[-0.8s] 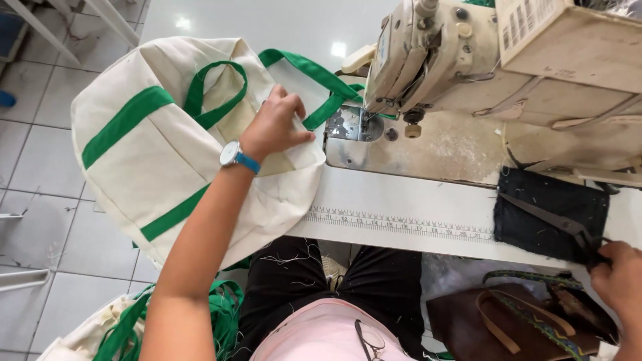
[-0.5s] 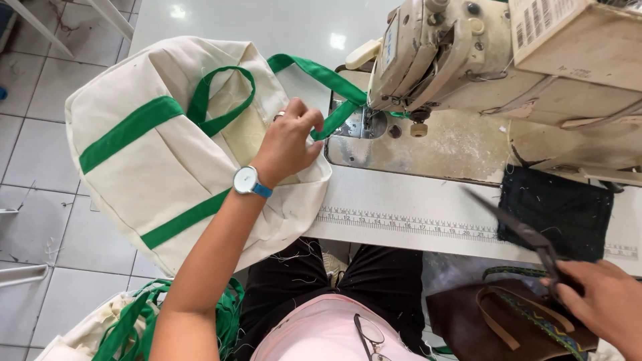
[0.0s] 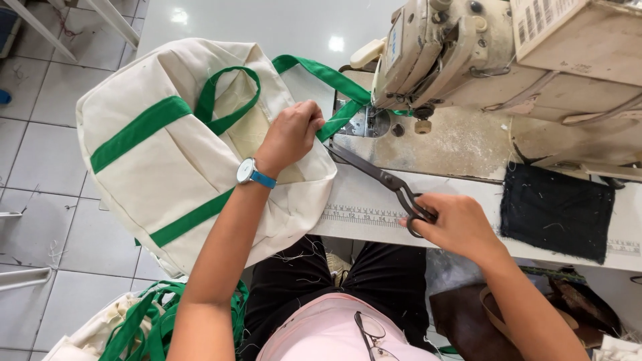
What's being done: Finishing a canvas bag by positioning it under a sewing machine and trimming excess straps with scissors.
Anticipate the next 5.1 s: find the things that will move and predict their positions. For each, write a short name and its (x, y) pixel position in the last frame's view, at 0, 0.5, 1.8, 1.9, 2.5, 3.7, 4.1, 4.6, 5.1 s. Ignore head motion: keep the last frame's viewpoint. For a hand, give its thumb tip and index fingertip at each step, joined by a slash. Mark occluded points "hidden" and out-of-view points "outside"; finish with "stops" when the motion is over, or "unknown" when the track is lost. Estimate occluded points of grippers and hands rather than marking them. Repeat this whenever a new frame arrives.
cream canvas bag with green straps: (204, 155) (207, 153) (207, 153) (206, 153) (207, 154) (205, 160) (204, 162) (197, 161) (189, 161)
large black scissors: (387, 179) (382, 170) (381, 173) (381, 173) (385, 175) (359, 198) (332, 187) (342, 177) (344, 178)
left hand: (320, 121)/(319, 124) (318, 121)/(317, 118) (313, 119)/(312, 122) (312, 118)/(311, 122) (317, 111)/(314, 112) (292, 94)/(287, 77) (260, 114)/(250, 95) (254, 116)/(245, 102) (248, 115)/(240, 102)
right hand: (413, 226)/(416, 215) (410, 215)/(409, 204) (405, 219)/(409, 210) (406, 219)/(409, 209) (414, 219)/(410, 210) (381, 224)/(372, 243) (346, 234)/(354, 235) (362, 224)/(364, 218) (370, 227)/(375, 216)

